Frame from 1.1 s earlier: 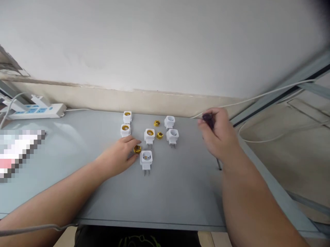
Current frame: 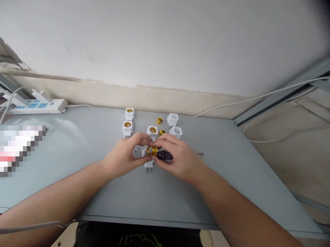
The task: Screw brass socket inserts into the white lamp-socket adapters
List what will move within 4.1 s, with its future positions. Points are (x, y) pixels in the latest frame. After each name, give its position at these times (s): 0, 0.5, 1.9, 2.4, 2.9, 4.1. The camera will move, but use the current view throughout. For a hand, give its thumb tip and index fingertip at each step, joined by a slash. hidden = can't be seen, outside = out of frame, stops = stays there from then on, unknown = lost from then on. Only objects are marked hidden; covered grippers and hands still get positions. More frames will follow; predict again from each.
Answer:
screwdriver with purple and red handle: (175, 156) (175, 157) (186, 134) (185, 131) (191, 130) (200, 130)
left hand: (150, 158)/(150, 141) (147, 160)/(151, 143) (138, 159)/(137, 146) (141, 155)/(138, 143) (142, 142)/(142, 142) (150, 158)/(149, 144)
right hand: (155, 154)/(151, 146) (152, 158)/(150, 151) (228, 115)/(213, 123) (220, 108)/(208, 120) (233, 114)/(219, 118) (246, 104)/(231, 115)

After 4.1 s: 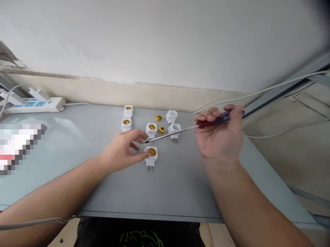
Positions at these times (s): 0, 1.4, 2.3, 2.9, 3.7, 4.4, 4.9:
screwdriver with purple and red handle: (199, 126) (167, 126) (169, 129) (170, 127) (170, 136) (179, 129) (172, 135)
left hand: (149, 154)/(148, 140) (151, 161)/(156, 152) stops
right hand: (244, 99)/(229, 110) (186, 104)/(181, 81) (188, 102)/(181, 90) (187, 110)/(192, 93) (190, 112)/(199, 102) (168, 107)/(181, 64) (191, 118)/(189, 103)

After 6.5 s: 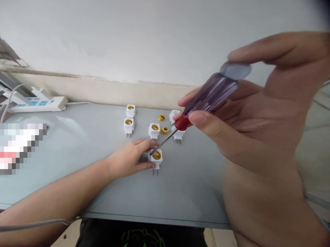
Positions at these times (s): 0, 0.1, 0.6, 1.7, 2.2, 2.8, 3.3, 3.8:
screwdriver with purple and red handle: (183, 122) (178, 121) (159, 125) hidden hidden (186, 121) (179, 128) (175, 131)
small dark screw: hidden hidden (140, 150) (146, 134) (146, 136) (156, 155) hidden hidden
left hand: (155, 167)/(157, 147) (155, 174)/(156, 140) (152, 167)/(151, 135) (144, 136)/(141, 132) (145, 136)/(141, 132) (153, 163)/(159, 149) (152, 161)/(161, 152) (152, 160)/(163, 153)

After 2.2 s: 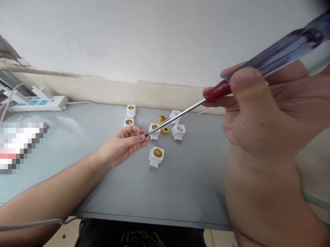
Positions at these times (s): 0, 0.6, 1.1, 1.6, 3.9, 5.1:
screwdriver with purple and red handle: hidden (188, 120) (180, 127) (176, 131) (182, 142) (178, 141)
small dark screw: (146, 136) (157, 155) hidden hidden hidden hidden
left hand: (145, 136)/(141, 132) (153, 164)/(159, 149) (152, 161)/(161, 153) stops

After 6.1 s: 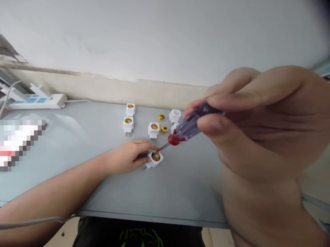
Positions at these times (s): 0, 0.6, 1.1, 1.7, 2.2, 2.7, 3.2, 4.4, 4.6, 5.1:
screwdriver with purple and red handle: (175, 139) (171, 142) (171, 143) (170, 142) (164, 141) (248, 117) (182, 131) (195, 117) (211, 135) (195, 156)
white lamp-socket adapter: (155, 159) (155, 159) (155, 159) (154, 160) (157, 162) (154, 153) (159, 135) (153, 112) stops
brass socket insert: (156, 157) (156, 157) (156, 157) (155, 157) (158, 159) (155, 149) (159, 130) (154, 109) stops
white lamp-socket adapter: (177, 131) (177, 131) (177, 131) (177, 131) (177, 131) (177, 131) (177, 131) (177, 131) (178, 133) (149, 164)
left hand: (150, 159)/(160, 150) (150, 159)/(159, 151) (149, 160)/(157, 151) (150, 164)/(154, 151) (151, 165)/(158, 150) (150, 158)/(153, 145) (151, 150)/(146, 133) (153, 160)/(158, 141) (152, 160)/(159, 140) (152, 170)/(156, 140)

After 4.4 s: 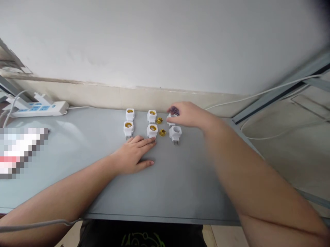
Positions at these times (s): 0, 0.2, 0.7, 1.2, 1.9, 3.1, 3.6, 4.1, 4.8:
screwdriver with purple and red handle: (191, 120) (206, 136) (192, 155) (199, 147) (200, 149) (200, 149) (199, 149) (196, 142) (196, 124)
white lamp-socket adapter: (175, 134) (176, 135) (150, 164) (149, 162) stops
brass socket insert: (162, 132) (162, 132) (162, 132) (162, 132) (162, 150) (152, 159) stops
left hand: (153, 162)/(158, 143) (153, 162)/(158, 142) (153, 172)/(156, 142) (148, 167)/(154, 148) (148, 168)/(155, 147) (151, 167)/(152, 148) (150, 167)/(150, 158) (149, 165)/(150, 156) (151, 167)/(153, 150)
right hand: (168, 120)/(168, 114) (178, 136)/(176, 130) (160, 156)/(158, 146) (175, 139)/(174, 136) (163, 152)/(162, 150) (151, 164)/(151, 158) (175, 142)/(174, 137) (183, 134)/(184, 128) (207, 112)/(213, 113)

